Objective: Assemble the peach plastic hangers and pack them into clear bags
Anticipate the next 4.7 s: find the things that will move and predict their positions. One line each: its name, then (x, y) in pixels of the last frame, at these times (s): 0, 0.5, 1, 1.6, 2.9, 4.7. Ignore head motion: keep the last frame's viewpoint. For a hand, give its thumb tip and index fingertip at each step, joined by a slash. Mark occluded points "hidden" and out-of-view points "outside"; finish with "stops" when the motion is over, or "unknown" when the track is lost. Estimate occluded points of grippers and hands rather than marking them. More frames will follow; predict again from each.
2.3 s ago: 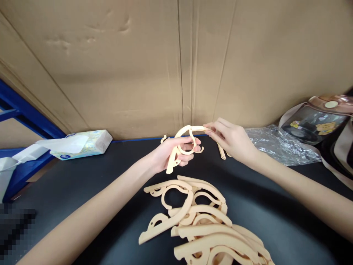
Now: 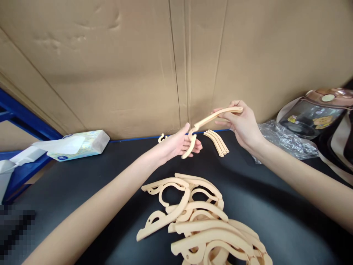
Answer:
peach hanger arm with hooked joint: (190, 146) (178, 142) (190, 136) (153, 145) (153, 149) (153, 149)
peach curved hanger arm: (218, 113) (202, 127) (214, 144) (225, 134) (223, 137) (221, 140)
peach folding plastic hanger: (173, 200) (173, 200) (173, 200) (173, 200) (185, 169) (247, 136)
left hand: (191, 127)/(196, 143) (184, 129)/(189, 133) (189, 130)/(187, 143) (160, 141)/(157, 139) (179, 132)/(178, 138) (170, 131)/(164, 133)
right hand: (219, 114)/(229, 110) (207, 129)/(203, 126) (206, 130)/(202, 137) (233, 134)/(231, 135) (232, 143)/(231, 146) (231, 100)/(225, 102)

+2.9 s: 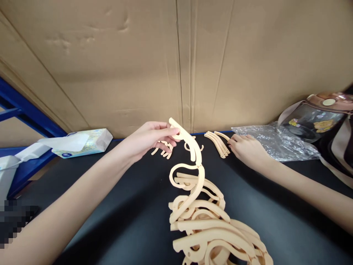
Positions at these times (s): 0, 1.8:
peach folding plastic hanger: (189, 168) (250, 137)
left hand: (183, 131)/(182, 137) (173, 131)/(167, 132)
right hand: (234, 144)/(232, 147) (234, 102)/(229, 104)

